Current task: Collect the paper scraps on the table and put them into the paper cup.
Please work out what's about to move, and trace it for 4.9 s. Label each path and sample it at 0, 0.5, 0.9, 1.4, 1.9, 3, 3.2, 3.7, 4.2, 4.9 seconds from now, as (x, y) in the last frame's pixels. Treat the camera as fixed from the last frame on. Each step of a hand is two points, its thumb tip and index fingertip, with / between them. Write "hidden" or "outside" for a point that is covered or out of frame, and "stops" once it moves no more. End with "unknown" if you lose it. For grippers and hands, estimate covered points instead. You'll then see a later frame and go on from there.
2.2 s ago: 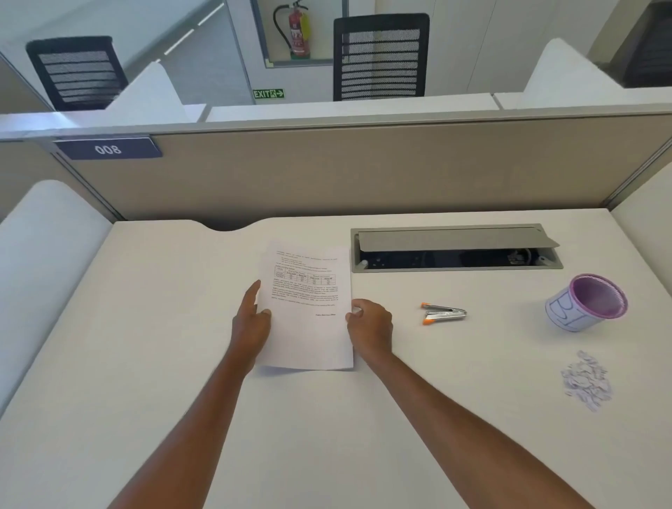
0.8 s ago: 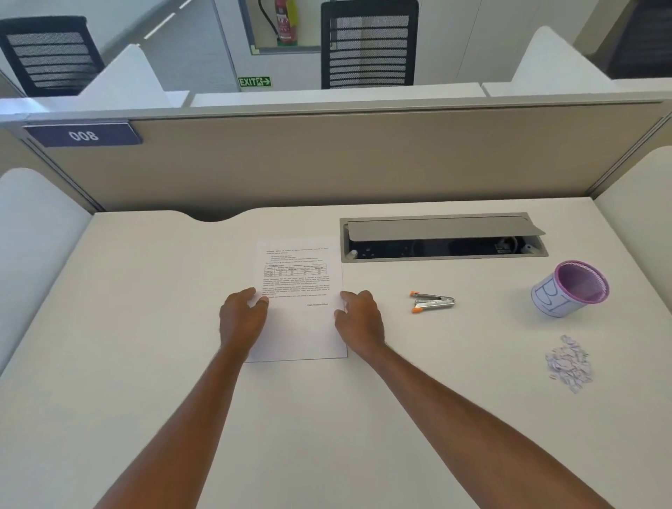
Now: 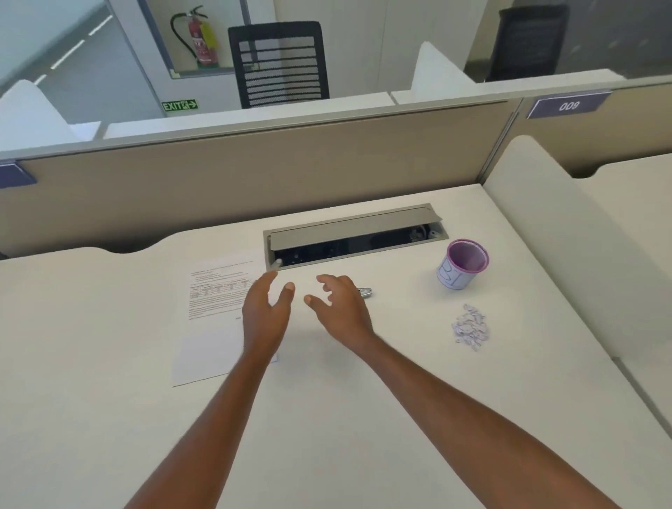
pile of white paper scraps: (470, 327) (470, 327) (470, 327) (471, 327) (473, 328) (476, 256) (471, 252) (467, 267) stops
left hand: (288, 285)/(276, 270) (411, 272)/(396, 254) (448, 315)/(448, 291) (461, 346)/(454, 327) (470, 337)/(475, 333) (471, 262)/(476, 254) (469, 259)/(472, 251) (459, 263)/(466, 241) (439, 296)/(444, 286) (463, 355)/(449, 325)
right hand: (308, 294)/(319, 276) (418, 279)/(430, 264) (487, 314)/(490, 293) (473, 355)/(486, 329) (486, 337)/(477, 329) (477, 258)/(481, 251) (477, 251)/(482, 244) (496, 255)/(487, 243) (503, 294)/(494, 284) (493, 352)/(472, 327)

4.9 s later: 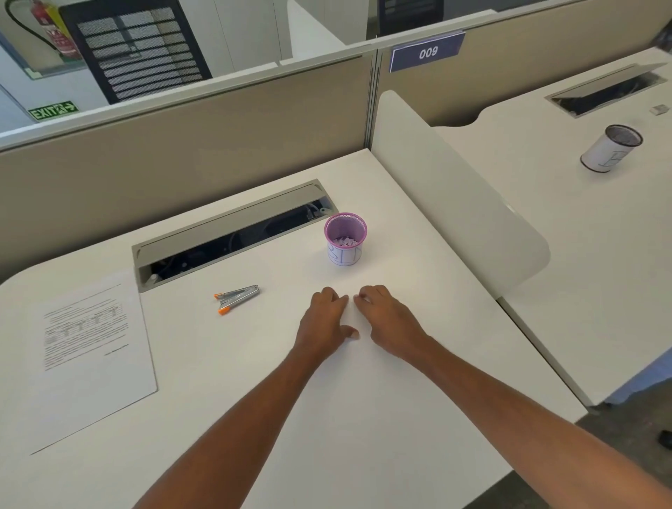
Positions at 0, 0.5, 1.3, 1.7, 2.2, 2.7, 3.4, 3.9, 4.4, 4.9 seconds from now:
small pinch of paper scraps: (365, 305) (367, 312) (361, 307) (355, 285) (349, 223) hidden hidden hidden hidden hidden
left hand: (356, 332)/(343, 304) (356, 329)/(349, 304) (348, 311)/(352, 318) (352, 286)/(354, 285) (313, 199)/(345, 223) (331, 216)/(344, 232) (347, 334)/(345, 316) (346, 331)/(345, 327) (336, 323)/(340, 318) (334, 321)/(342, 318)
right hand: (384, 321)/(363, 301) (375, 335)/(384, 309) (370, 310)/(364, 310) (359, 286)/(358, 280) (359, 231)/(350, 222) (370, 233)/(364, 224) (381, 327)/(368, 322) (376, 341)/(382, 319) (373, 332)/(363, 334) (365, 316)/(354, 317)

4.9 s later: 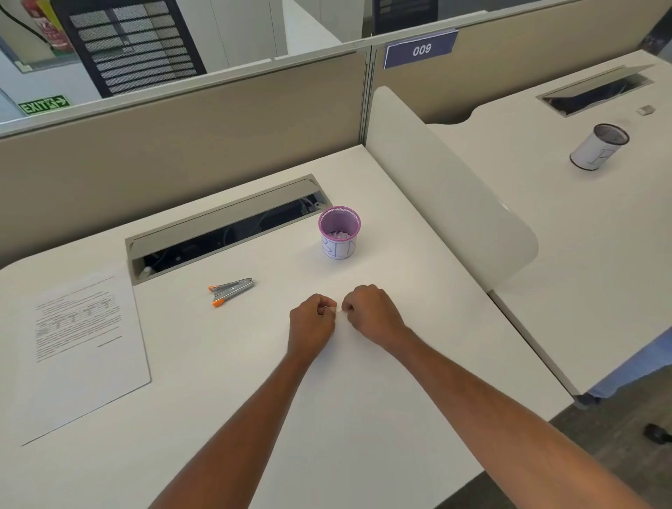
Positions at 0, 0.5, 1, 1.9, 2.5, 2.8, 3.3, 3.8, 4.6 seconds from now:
left hand: (327, 313)/(335, 310) (333, 313)/(341, 311) (377, 341)/(359, 302) (348, 331)/(340, 300) (343, 316)/(340, 317) (343, 305)/(342, 309) (335, 244)/(336, 249) (332, 233)/(338, 235) (370, 329)/(366, 297)
right hand: (358, 308)/(347, 309) (365, 250)/(364, 244) (358, 226)/(348, 220) (356, 337)/(365, 303) (384, 313)/(376, 305) (384, 308)/(377, 304) (388, 333)/(382, 325) (374, 298)/(377, 299) (367, 217)/(356, 220)

